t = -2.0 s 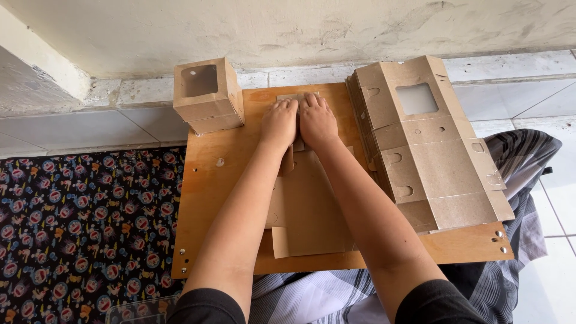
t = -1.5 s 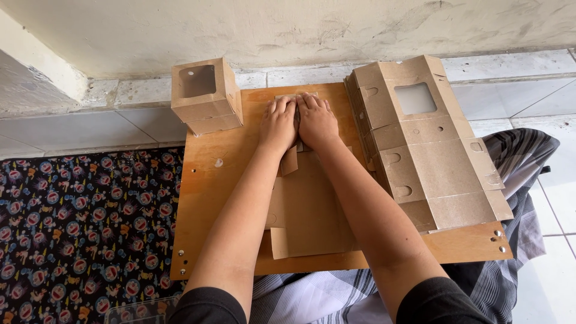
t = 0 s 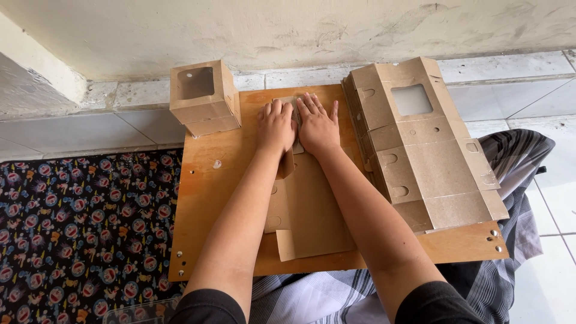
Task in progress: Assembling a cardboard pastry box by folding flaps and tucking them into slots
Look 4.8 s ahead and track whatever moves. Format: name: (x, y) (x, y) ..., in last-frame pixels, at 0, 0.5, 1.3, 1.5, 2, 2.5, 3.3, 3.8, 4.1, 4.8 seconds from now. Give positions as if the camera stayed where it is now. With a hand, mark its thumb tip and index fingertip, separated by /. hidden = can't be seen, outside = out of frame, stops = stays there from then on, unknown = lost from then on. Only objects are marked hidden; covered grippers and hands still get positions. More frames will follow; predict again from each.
brown cardboard pastry box with window lid: (303, 176) (302, 177) (304, 171) stops
left hand: (291, 121)/(289, 112) (290, 122)/(289, 115) (288, 112)/(280, 105) (277, 113)/(275, 105) (267, 111)/(271, 102) (271, 150)/(268, 133) (269, 185)/(269, 173) (268, 192)/(266, 181) (265, 231)/(284, 223) (268, 227)/(276, 227)
right hand: (296, 124)/(300, 101) (302, 121)/(299, 102) (326, 106)/(320, 98) (349, 107)/(342, 94) (297, 222)/(300, 183) (294, 221)/(295, 184) (305, 207)/(306, 177) (343, 193)/(326, 182) (359, 247)/(342, 208) (351, 247)/(335, 206)

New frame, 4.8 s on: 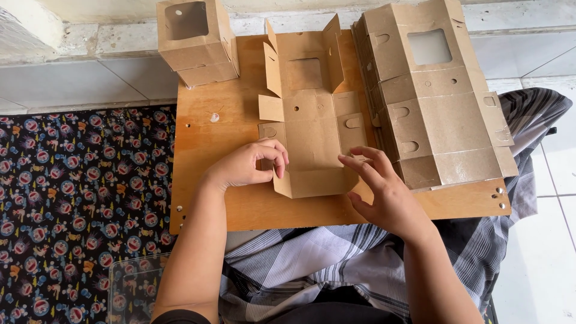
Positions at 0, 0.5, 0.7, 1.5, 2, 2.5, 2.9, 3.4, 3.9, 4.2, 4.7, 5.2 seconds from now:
brown cardboard pastry box with window lid: (311, 117) (310, 112) (311, 110) (313, 107) (314, 104) (306, 100) (304, 100) (313, 105) stops
left hand: (271, 178)/(279, 179) (281, 167)/(283, 160) (283, 161)/(285, 146) (285, 157)/(284, 157) (329, 170)/(341, 170) (324, 164)/(332, 164) (318, 163)/(332, 163) (316, 171)/(330, 170) (317, 171)/(335, 171) (319, 172)/(336, 172) (322, 171)/(337, 171) (321, 169)/(331, 168)
right hand: (355, 197)/(341, 156) (349, 178)/(355, 135) (347, 171)/(357, 130) (333, 169)/(345, 147) (341, 167)/(343, 143) (350, 158)/(358, 133) (350, 157)/(360, 128) (342, 165)/(357, 126) (338, 165)/(355, 126) (338, 164)/(356, 126) (340, 161)/(351, 127) (343, 161)/(349, 131)

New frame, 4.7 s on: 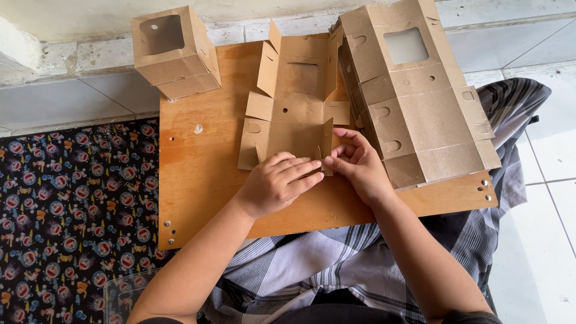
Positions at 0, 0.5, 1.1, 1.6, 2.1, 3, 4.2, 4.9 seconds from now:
left hand: (310, 174)/(324, 173) (309, 173)/(317, 171) (309, 172)/(318, 172) (309, 173)/(318, 174) (310, 175)/(323, 172) (280, 163)/(289, 160) (245, 124)/(239, 140) (279, 162)/(279, 153)
right hand: (328, 163)/(337, 128) (331, 163)/(336, 133) (327, 163)/(331, 140) (327, 164)/(330, 146) (324, 163)/(330, 145) (337, 161)/(342, 118) (285, 166)/(303, 138) (296, 167)/(292, 160)

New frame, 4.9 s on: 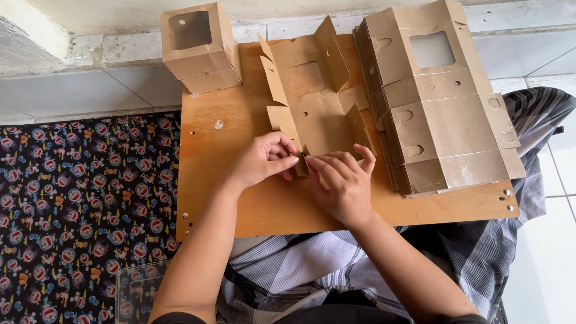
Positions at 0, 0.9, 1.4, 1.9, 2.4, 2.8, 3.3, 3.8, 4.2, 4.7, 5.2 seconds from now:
left hand: (294, 161)/(293, 153) (298, 162)/(294, 148) (299, 162)/(294, 147) (299, 163)/(295, 147) (300, 163)/(295, 147) (299, 158)/(300, 140) (297, 160)/(301, 141) (297, 156)/(303, 142) (297, 156)/(301, 140) (301, 159)/(303, 143) (294, 154)/(290, 127)
right hand: (312, 167)/(308, 160) (321, 164)/(321, 150) (321, 164)/(320, 153) (322, 164)/(320, 152) (319, 165)/(314, 156) (325, 165)/(316, 152) (321, 167)/(315, 156) (323, 162)/(324, 151) (319, 159)/(324, 161) (307, 160)/(313, 163) (308, 160)/(304, 143)

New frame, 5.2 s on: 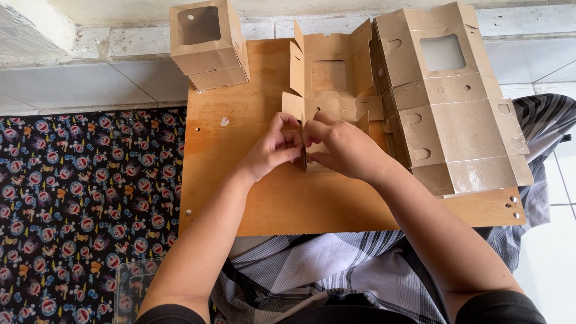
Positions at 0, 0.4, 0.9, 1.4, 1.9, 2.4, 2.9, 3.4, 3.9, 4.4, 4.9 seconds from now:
brown cardboard pastry box with window lid: (330, 108) (330, 108) (328, 110) (325, 113) stops
left hand: (300, 152)/(298, 125) (290, 143)/(301, 123) (292, 146)/(307, 133) (291, 141)/(300, 139) (289, 137)/(287, 146) (296, 142)/(292, 148) (297, 144)/(292, 149) (297, 142)/(291, 147) (304, 138)/(301, 140) (343, 144)/(337, 144) (323, 137)/(319, 139)
right hand: (315, 159)/(311, 141) (300, 161)/(305, 156) (297, 161)/(311, 165) (293, 164)/(301, 167) (364, 103)/(369, 83) (372, 104)/(376, 86) (372, 107)/(366, 89) (372, 107)/(356, 91) (377, 111)/(345, 108) (374, 113)/(349, 114) (345, 132)/(361, 121)

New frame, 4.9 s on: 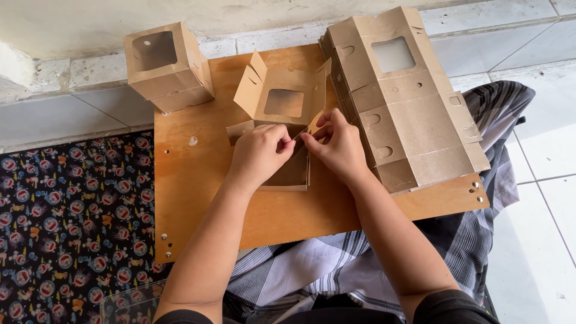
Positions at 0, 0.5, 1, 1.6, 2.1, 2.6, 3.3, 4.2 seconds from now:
left hand: (286, 145)/(281, 147) (288, 142)/(283, 144) (293, 146)/(289, 148) (297, 149)/(292, 150) (296, 147)/(292, 146) (299, 153)/(296, 147) (298, 152)/(298, 134) (296, 152)/(303, 138)

